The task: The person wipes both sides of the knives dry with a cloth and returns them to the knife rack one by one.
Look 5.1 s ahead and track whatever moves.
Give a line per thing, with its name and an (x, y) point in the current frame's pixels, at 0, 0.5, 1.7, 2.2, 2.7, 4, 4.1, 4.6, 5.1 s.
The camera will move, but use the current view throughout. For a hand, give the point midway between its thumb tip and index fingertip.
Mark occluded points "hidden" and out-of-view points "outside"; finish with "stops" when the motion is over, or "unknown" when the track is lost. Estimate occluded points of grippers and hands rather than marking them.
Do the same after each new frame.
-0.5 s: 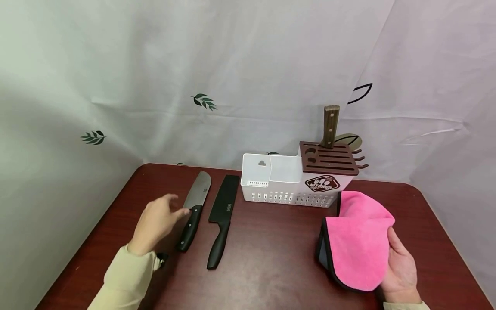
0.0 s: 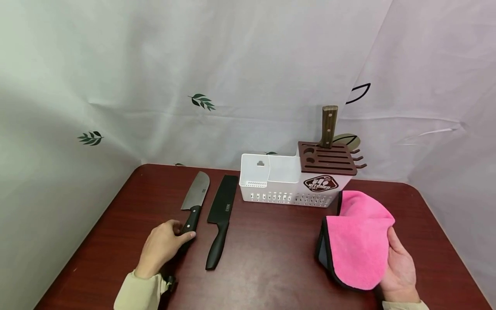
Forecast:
silver knife with black riveted handle: (195, 208) (195, 209) (192, 204) (199, 199) (212, 203) (257, 235) (262, 237) (269, 240) (270, 239)
pink cloth with dark edging: (357, 240) (357, 240) (360, 239) (363, 236) (365, 235) (341, 233) (336, 233) (313, 241) (310, 243)
left hand: (181, 233) (184, 236) (178, 223) (182, 221) (189, 226) (227, 258) (230, 259) (238, 263) (240, 262)
right hand: (386, 223) (386, 223) (391, 222) (393, 221) (392, 221) (355, 223) (349, 225) (314, 237) (308, 229)

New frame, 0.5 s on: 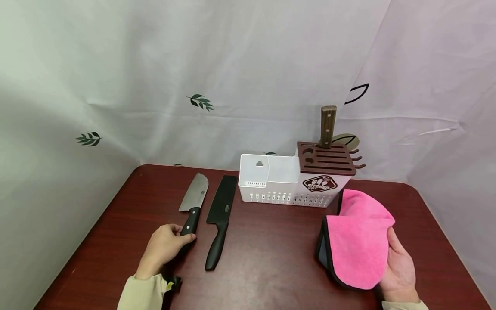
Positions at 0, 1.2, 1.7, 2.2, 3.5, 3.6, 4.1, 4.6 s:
silver knife with black riveted handle: (194, 209) (192, 205) (199, 199) (211, 203) (257, 236) (261, 237) (269, 240) (269, 240)
pink cloth with dark edging: (357, 240) (359, 239) (362, 236) (364, 235) (340, 233) (336, 233) (312, 242) (310, 243)
left hand: (183, 237) (177, 224) (181, 221) (188, 227) (227, 259) (229, 260) (237, 263) (240, 262)
right hand: (386, 223) (390, 222) (392, 221) (391, 221) (354, 223) (348, 226) (313, 237) (307, 230)

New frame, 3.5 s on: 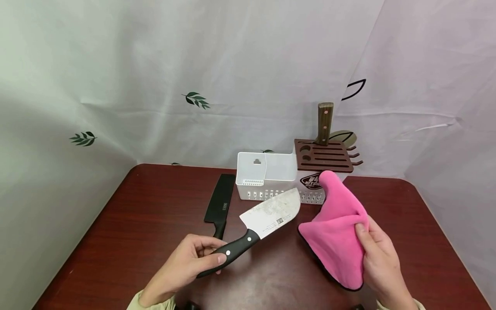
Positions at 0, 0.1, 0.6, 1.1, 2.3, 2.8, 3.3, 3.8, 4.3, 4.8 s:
silver knife with black riveted handle: (254, 234) (258, 236) (266, 239) (267, 238) (260, 249) (261, 251) (272, 240) stops
pink cloth with dark edging: (337, 231) (333, 231) (310, 239) (307, 241) (280, 256) (281, 258) (299, 247) (308, 242) stops
left hand: (224, 258) (227, 259) (235, 262) (237, 261) (244, 263) stops
right hand: (352, 220) (346, 223) (311, 235) (304, 228) (274, 249) (272, 246) (293, 225) (310, 214) (320, 219) (312, 219)

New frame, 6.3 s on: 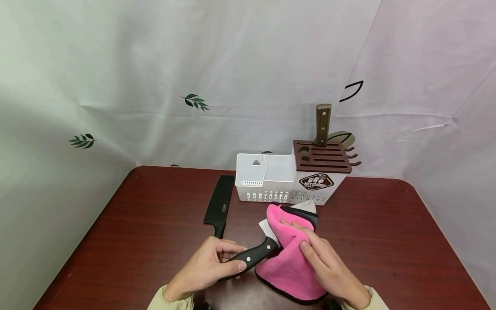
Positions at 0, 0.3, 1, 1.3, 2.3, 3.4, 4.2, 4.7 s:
silver knife with black riveted handle: (273, 242) (271, 243) (257, 256) (266, 251) (272, 241) (274, 241) (272, 238) (271, 236)
pink cloth with dark edging: (289, 254) (287, 256) (278, 262) (283, 259) (314, 242) (317, 234) (307, 236) (295, 248)
right hand: (292, 239) (288, 243) (269, 256) (277, 245) (319, 214) (336, 206) (331, 212) (313, 219)

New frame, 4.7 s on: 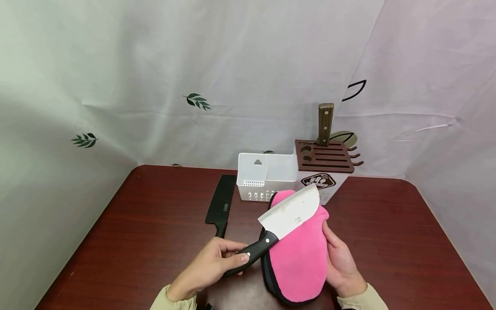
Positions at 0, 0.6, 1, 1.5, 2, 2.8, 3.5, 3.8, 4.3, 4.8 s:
pink cloth with dark edging: (297, 248) (284, 258) (285, 259) (291, 257) (299, 249) (315, 239) (319, 236) (319, 236) (307, 244) (296, 253)
left hand: (248, 259) (249, 258) (250, 259) (251, 261) (249, 263) (245, 260) (241, 251) (241, 252) (243, 254) (244, 254)
right hand: (315, 220) (298, 232) (296, 232) (302, 225) (313, 218) (332, 210) (337, 208) (337, 209) (323, 214) (309, 221)

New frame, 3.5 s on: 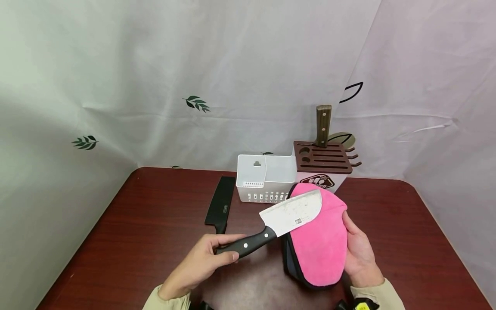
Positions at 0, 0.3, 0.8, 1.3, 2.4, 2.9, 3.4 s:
pink cloth with dark edging: (318, 237) (318, 236) (306, 244) (295, 253) (293, 256) (302, 248) (310, 243)
right hand: (335, 208) (336, 209) (322, 214) (308, 222) (306, 223) (318, 216) (328, 214)

